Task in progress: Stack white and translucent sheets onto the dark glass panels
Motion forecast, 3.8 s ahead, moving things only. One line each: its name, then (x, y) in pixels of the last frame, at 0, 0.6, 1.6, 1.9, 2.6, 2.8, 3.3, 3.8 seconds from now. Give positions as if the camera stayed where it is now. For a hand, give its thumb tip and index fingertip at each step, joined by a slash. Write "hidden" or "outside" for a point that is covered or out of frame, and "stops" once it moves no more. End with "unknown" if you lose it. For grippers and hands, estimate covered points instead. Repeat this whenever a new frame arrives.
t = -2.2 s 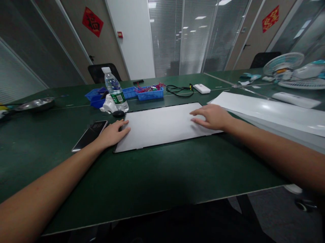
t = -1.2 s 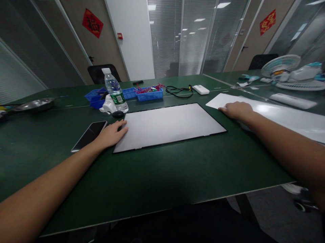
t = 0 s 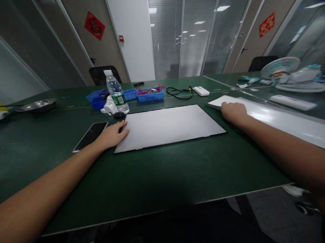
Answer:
glossy white sheet: (269, 116) (270, 117) (271, 117) (272, 118) (275, 117) (275, 115) (212, 114) (200, 125)
right hand: (185, 114)/(190, 109) (185, 110)/(189, 110) (185, 110)/(189, 110) (184, 114)/(189, 110) (195, 105)/(197, 106) (192, 99)/(195, 102) (151, 136)/(151, 134) (162, 116)/(167, 120)

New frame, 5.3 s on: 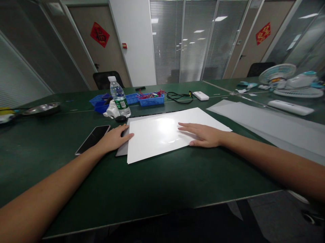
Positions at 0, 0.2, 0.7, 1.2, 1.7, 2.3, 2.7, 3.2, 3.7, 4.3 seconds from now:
glossy white sheet: (174, 133) (172, 132) (169, 131) stops
translucent sheet: (267, 125) (267, 125) (267, 125) (267, 125) (267, 125) (267, 125) (264, 122) (240, 120) (202, 122) (191, 126)
left hand: (99, 134)/(94, 126) (97, 133)/(93, 126) (95, 132)/(93, 127) (93, 132)/(92, 127) (90, 132)/(92, 127) (92, 133)/(95, 129) (92, 133)/(95, 128) (96, 133)/(95, 128) stops
right hand: (156, 145)/(144, 130) (156, 139)/(147, 132) (155, 140)/(148, 136) (155, 143)/(144, 134) (154, 145)/(143, 136) (178, 115)/(183, 108) (183, 114)/(186, 115) (174, 112)/(174, 111) (155, 128)/(151, 123) (155, 128)/(152, 126)

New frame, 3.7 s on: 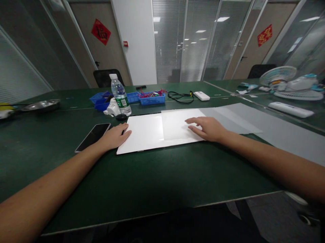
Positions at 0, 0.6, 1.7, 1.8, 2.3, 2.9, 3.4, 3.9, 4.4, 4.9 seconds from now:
translucent sheet: (211, 120) (197, 125) (177, 129) (176, 129) (171, 129) (169, 129) stops
right hand: (156, 128)/(152, 123) (156, 127)/(153, 125) (155, 126)/(157, 125) (155, 127)/(155, 123) (154, 141)/(148, 130) (153, 142)/(148, 130) (153, 142)/(147, 130) (153, 142)/(147, 131) (154, 146)/(143, 132) (154, 146)/(142, 131)

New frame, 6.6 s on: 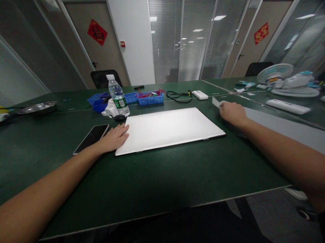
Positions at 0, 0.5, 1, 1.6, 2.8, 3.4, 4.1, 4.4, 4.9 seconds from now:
translucent sheet: (269, 123) (229, 120) (198, 120) (199, 120) (199, 121) (190, 125) (176, 127) (169, 128) (167, 128)
right hand: (185, 109)/(187, 109) (161, 124)/(157, 121) (153, 141)/(141, 138) (154, 145)/(145, 145) (155, 142)/(144, 140) (151, 137)/(147, 133) (152, 131)/(150, 130) (152, 138)/(145, 136) (154, 138)/(145, 136)

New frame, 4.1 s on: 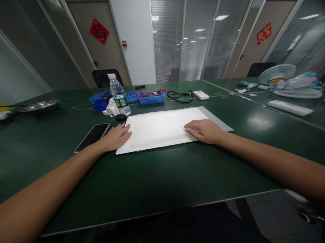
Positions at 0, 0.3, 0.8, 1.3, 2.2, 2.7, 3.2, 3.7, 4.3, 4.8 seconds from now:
translucent sheet: (176, 127) (170, 128) (168, 128) stops
left hand: (97, 133)/(95, 126) (98, 134)/(96, 125) (95, 135)/(96, 125) (92, 137)/(96, 125) (97, 135)/(96, 125) (97, 133)/(94, 124) (98, 133)/(94, 125) (97, 133)/(94, 124) (99, 134)/(97, 124) (102, 154)/(110, 135)
right hand: (152, 131)/(150, 130) (152, 138)/(145, 136) (154, 137)/(145, 135) (153, 145)/(145, 140) (153, 145)/(145, 141) (153, 144)/(144, 142) (155, 137)/(147, 135) (172, 116)/(170, 117) (170, 118)/(166, 114) (170, 118)/(165, 116)

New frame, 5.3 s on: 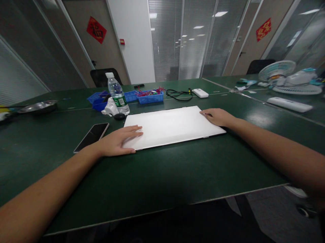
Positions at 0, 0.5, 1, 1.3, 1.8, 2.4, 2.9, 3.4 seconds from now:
dark glass panel with grey face: hidden hidden hidden (175, 143) (177, 138) (175, 139) (177, 137) (176, 134)
translucent sheet: (167, 127) (167, 127) (167, 127) (167, 125) (171, 120) (168, 124) (167, 122) (167, 121)
left hand: (101, 150)/(109, 133) (101, 132)/(96, 122) (102, 135)/(98, 122) (101, 135)/(98, 124) (100, 134)/(98, 124) (99, 135)/(98, 125) (110, 153)/(118, 140) (106, 142)/(117, 136)
right hand: (170, 116)/(165, 114) (171, 112)/(168, 113) (171, 112)/(170, 110) (177, 108)/(173, 107) (182, 102)/(177, 96) (174, 111)/(170, 105) (171, 112)/(164, 108) (171, 114)/(164, 110)

